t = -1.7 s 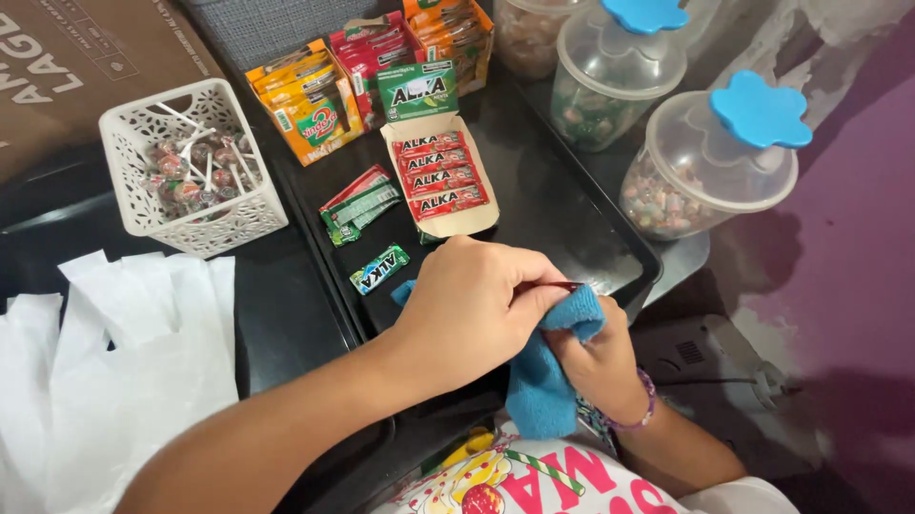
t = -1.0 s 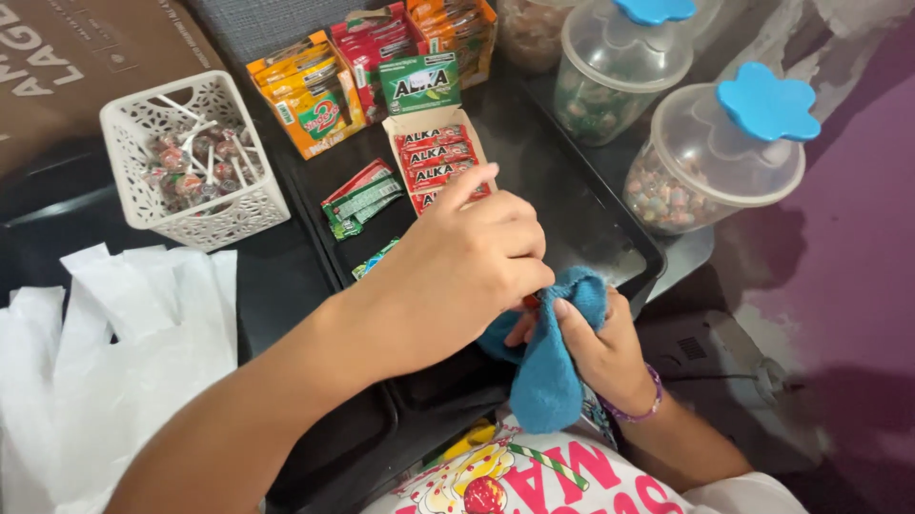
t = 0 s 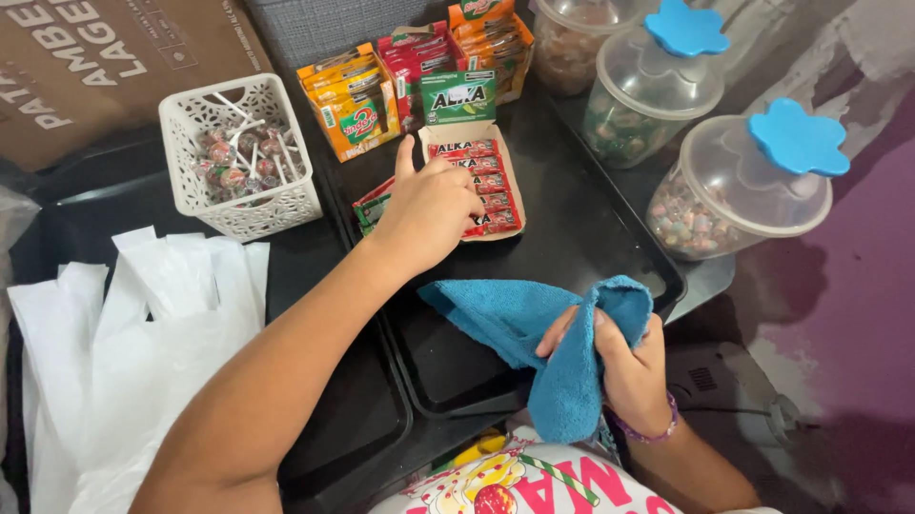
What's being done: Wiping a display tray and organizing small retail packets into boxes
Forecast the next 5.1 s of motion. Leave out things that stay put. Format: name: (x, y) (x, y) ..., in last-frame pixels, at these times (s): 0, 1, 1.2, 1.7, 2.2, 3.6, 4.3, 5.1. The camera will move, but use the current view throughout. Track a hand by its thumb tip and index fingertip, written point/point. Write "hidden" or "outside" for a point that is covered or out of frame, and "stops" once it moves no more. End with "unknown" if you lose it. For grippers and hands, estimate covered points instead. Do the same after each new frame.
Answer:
blue cloth: (565, 350) (555, 335) (571, 330) (564, 359) (577, 383) (573, 350) (586, 338) (555, 363)
red Alka candy pack: (373, 193) (418, 149) (513, 229) (591, 263) (601, 329) (495, 145) (482, 149) (482, 149)
green Alka candy pack: (372, 211) (372, 211) (372, 211) (372, 211) (372, 211) hidden (422, 198) (583, 285)
left hand: (471, 220)/(480, 219) (417, 146)/(406, 153) (518, 207)/(517, 209) (586, 275)/(586, 265) (600, 317)/(609, 299) (443, 145)/(452, 160) (403, 200)/(402, 192) (574, 301)/(587, 281)
right hand: (589, 306)/(559, 351) (597, 291)/(598, 296) (625, 282)/(623, 276) (573, 304)/(593, 299) (580, 322)/(574, 316) (602, 319)/(600, 307) (641, 285)/(601, 255) (559, 314)/(549, 327)

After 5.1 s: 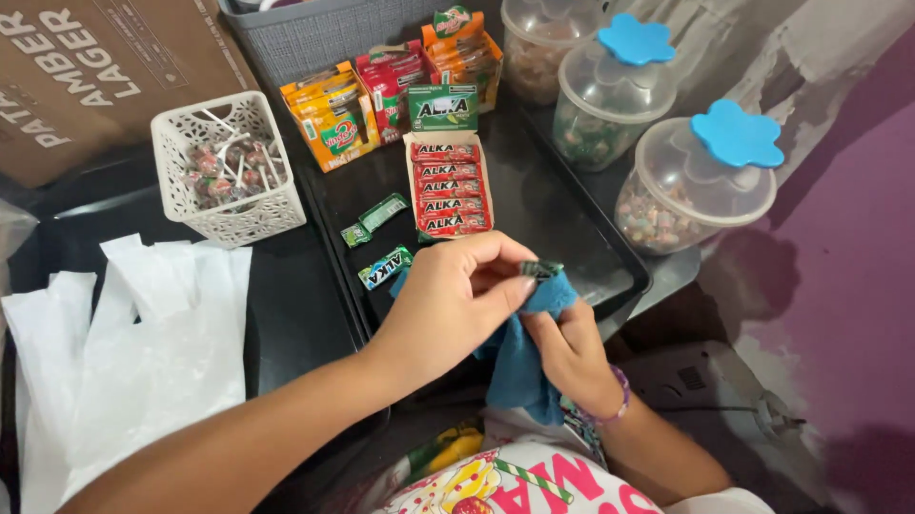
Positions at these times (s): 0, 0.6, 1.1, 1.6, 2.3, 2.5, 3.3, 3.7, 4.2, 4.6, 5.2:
blue cloth: (526, 350) (528, 351) (525, 337) (520, 339) (524, 334) (528, 335) (528, 354) (535, 359) (522, 354) (532, 330) (525, 326)
green Alka candy pack: (540, 270) (510, 306) (475, 156) (469, 164) (457, 169) stops
green Alka candy pack: (382, 213) (382, 213) hidden hidden (397, 207) (398, 212) (537, 288) (542, 314) (505, 280) (478, 222) (459, 188)
left hand: (530, 283)/(542, 265) (495, 326)/(493, 298) (453, 179)/(437, 162) (448, 185)/(425, 180) (390, 214)/(375, 210) (387, 225)/(380, 215) (530, 288)/(555, 288) (540, 301)/(554, 300) (497, 282)/(505, 245) (473, 237)/(481, 203) (419, 199)/(414, 203)
right hand: (529, 304)/(519, 317) (525, 311)/(549, 345) (540, 300)/(530, 327) (532, 305)/(535, 328) (581, 282)/(569, 265) (571, 281)/(555, 278) (543, 305)/(543, 228) (574, 309)/(554, 307) (518, 311)/(538, 330) (557, 284)/(550, 317) (558, 283)/(538, 312)

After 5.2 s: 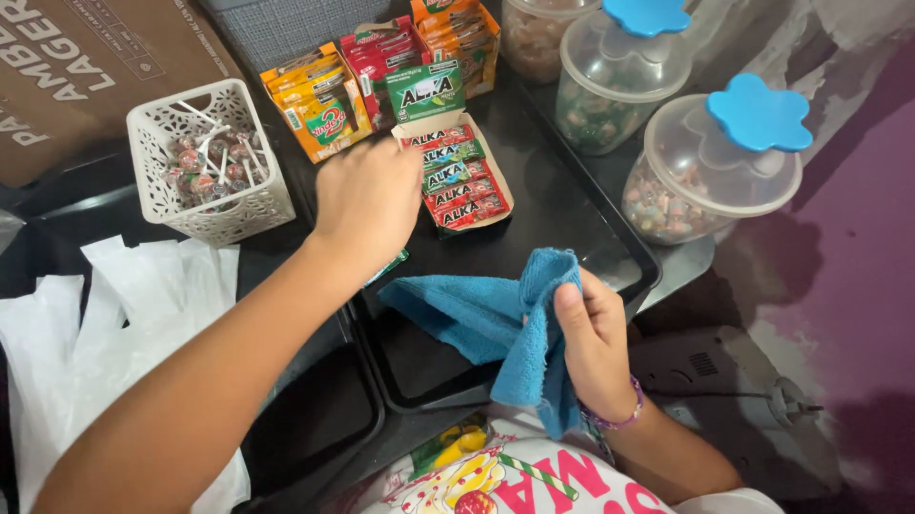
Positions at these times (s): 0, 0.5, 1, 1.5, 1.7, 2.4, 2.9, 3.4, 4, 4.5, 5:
blue cloth: (522, 326) (518, 329) (525, 360) (552, 347) (535, 344) (532, 328) (516, 348) (513, 369) (498, 341) (499, 342) (570, 278)
green Alka candy pack: (389, 266) (455, 274) (536, 285) (536, 262) (475, 173) (460, 196) stops
small green wrapped candy: (347, 237) (347, 237) (347, 237) (347, 237) (355, 235) (371, 231) (420, 264) (518, 331) (484, 158) (474, 165) hidden
left hand: (411, 185)/(406, 189) (381, 237)/(379, 248) (532, 267)/(522, 286) (510, 254)/(487, 265) (475, 189)/(461, 168) (354, 220)/(354, 225) (505, 300)/(509, 319) (517, 334)/(531, 330) (470, 144)/(482, 147) (456, 148)/(457, 161) (480, 213)/(480, 182)
right hand: (558, 280)/(536, 310) (557, 274)/(528, 256) (530, 313)/(552, 334) (591, 281)/(566, 324) (573, 284)/(548, 327) (589, 275)/(579, 254) (503, 348)/(560, 250) (515, 352)/(543, 244) (519, 305)/(498, 294) (498, 316)/(487, 295) (540, 308)/(540, 255)

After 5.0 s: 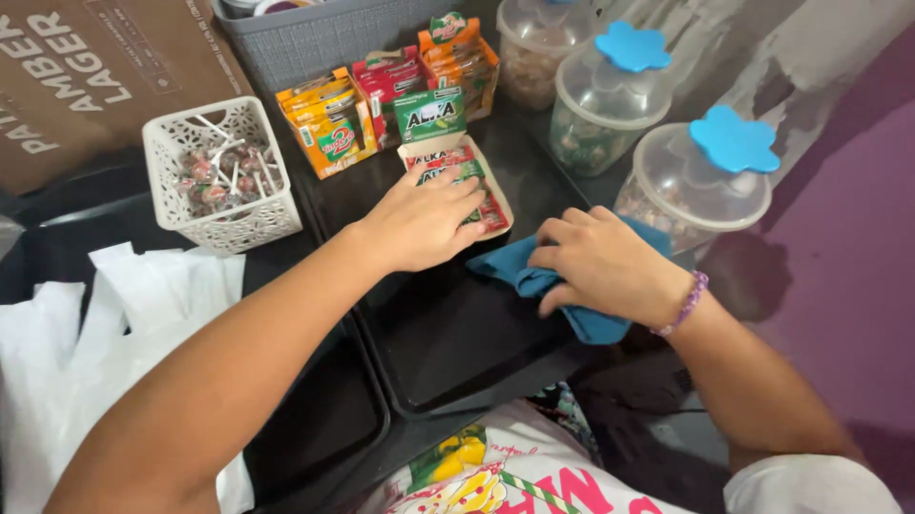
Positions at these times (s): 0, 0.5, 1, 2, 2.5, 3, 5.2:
Alka cardboard display box: (455, 180) (454, 181) (446, 191) (171, 219) (47, 262) (100, 251) (142, 200)
stack of white plastic bags: (107, 350) (107, 350) (107, 350) (73, 480) (76, 479) (73, 488) (128, 307)
yellow-orange juice sachet box: (327, 123) (327, 123) (327, 123) (327, 123) (327, 123) (327, 123) (427, 175)
left hand: (484, 225)/(483, 197) (486, 232)/(472, 187) (275, 334)/(273, 325) (150, 380)/(128, 362) (160, 385)/(143, 330) (159, 391)/(143, 336) (411, 134)/(406, 149)
right hand: (541, 314)/(540, 265) (501, 246)/(509, 231) (508, 235)/(514, 231) (305, 278)/(336, 268) (131, 295)/(144, 292) (166, 287)/(171, 290) (490, 187)/(465, 121)

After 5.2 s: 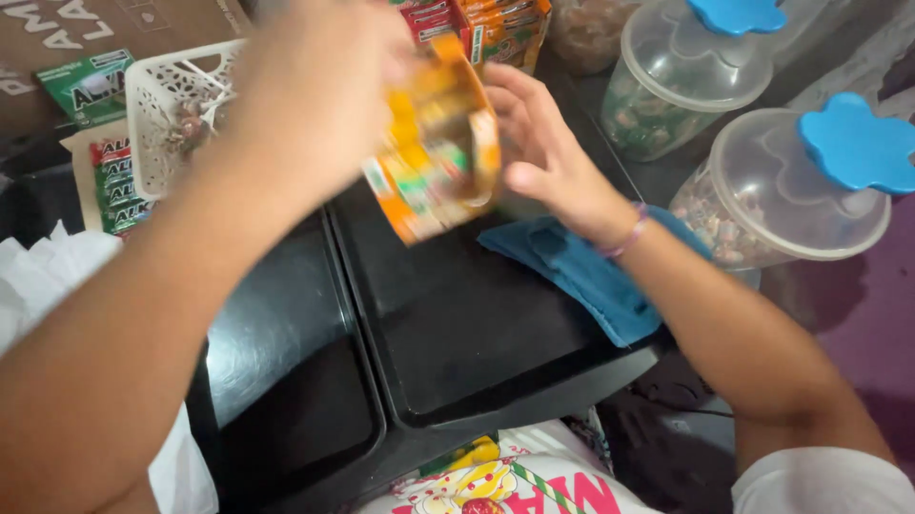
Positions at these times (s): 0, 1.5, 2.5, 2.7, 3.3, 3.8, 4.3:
yellow-orange juice sachet box: (433, 147) (480, 219) (502, 222) (500, 228) (508, 244) (499, 230) (502, 241)
yellow juice sachet: hidden (479, 217) (487, 209) (485, 216) (462, 137) (448, 125) (448, 125)
yellow juice sachet: hidden hidden hidden hidden (506, 241) (490, 199) (410, 173)
left hand: (415, 97)/(408, 115) (441, 158)/(430, 159) (486, 208)/(463, 197) (489, 223)/(467, 206) (443, 139)/(450, 113) (483, 212)/(486, 170) (420, 167)/(412, 122)
right hand: (502, 178)/(482, 84) (493, 219)/(470, 146) (518, 231)/(491, 140) (512, 231)/(484, 138) (520, 230)/(483, 184) (523, 229)/(479, 131) (517, 220)/(475, 150)

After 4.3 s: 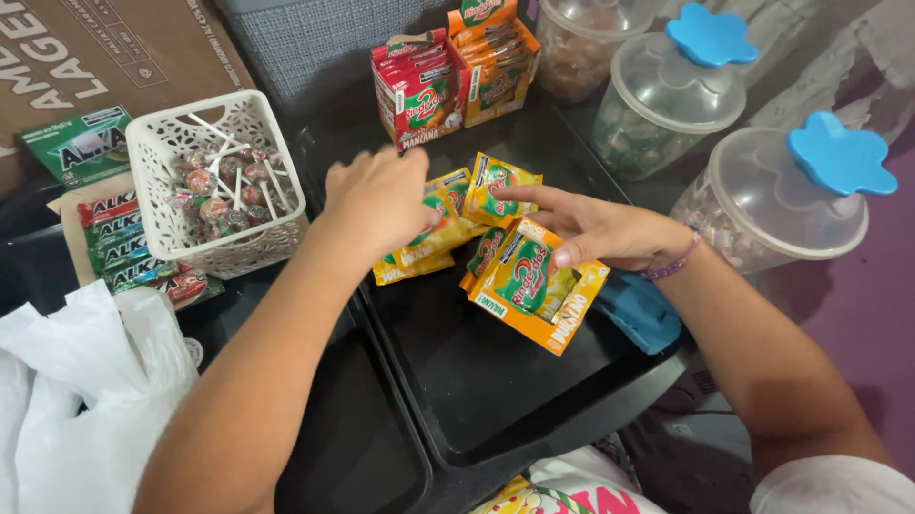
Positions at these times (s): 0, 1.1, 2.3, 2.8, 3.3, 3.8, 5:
blue cloth: (639, 310) (639, 310) (639, 310) (639, 310) (639, 310) (639, 310) (603, 319)
yellow-orange juice sachet box: (538, 283) (532, 254) (549, 256) (540, 268) (554, 252) (582, 144) (558, 146)
yellow juice sachet: (432, 221) hidden (421, 239) (421, 239) (421, 239) hidden hidden
yellow juice sachet: (529, 277) (527, 240) (481, 168) (485, 176) hidden hidden hidden
yellow juice sachet: hidden hidden (540, 252) (540, 252) (484, 162) (476, 195) (476, 195)
left hand: (439, 214)/(425, 171) (527, 242)/(491, 161) (466, 176)/(465, 132) (511, 195)/(481, 155) (459, 158)/(466, 117) (495, 127)/(490, 70) (557, 228)/(551, 33)
right hand: (558, 262)/(493, 194) (560, 240)/(516, 174) (562, 216)/(520, 164) (548, 230)/(538, 204) (564, 206)/(562, 193) (654, 144)/(617, 121) (549, 261)/(571, 235)

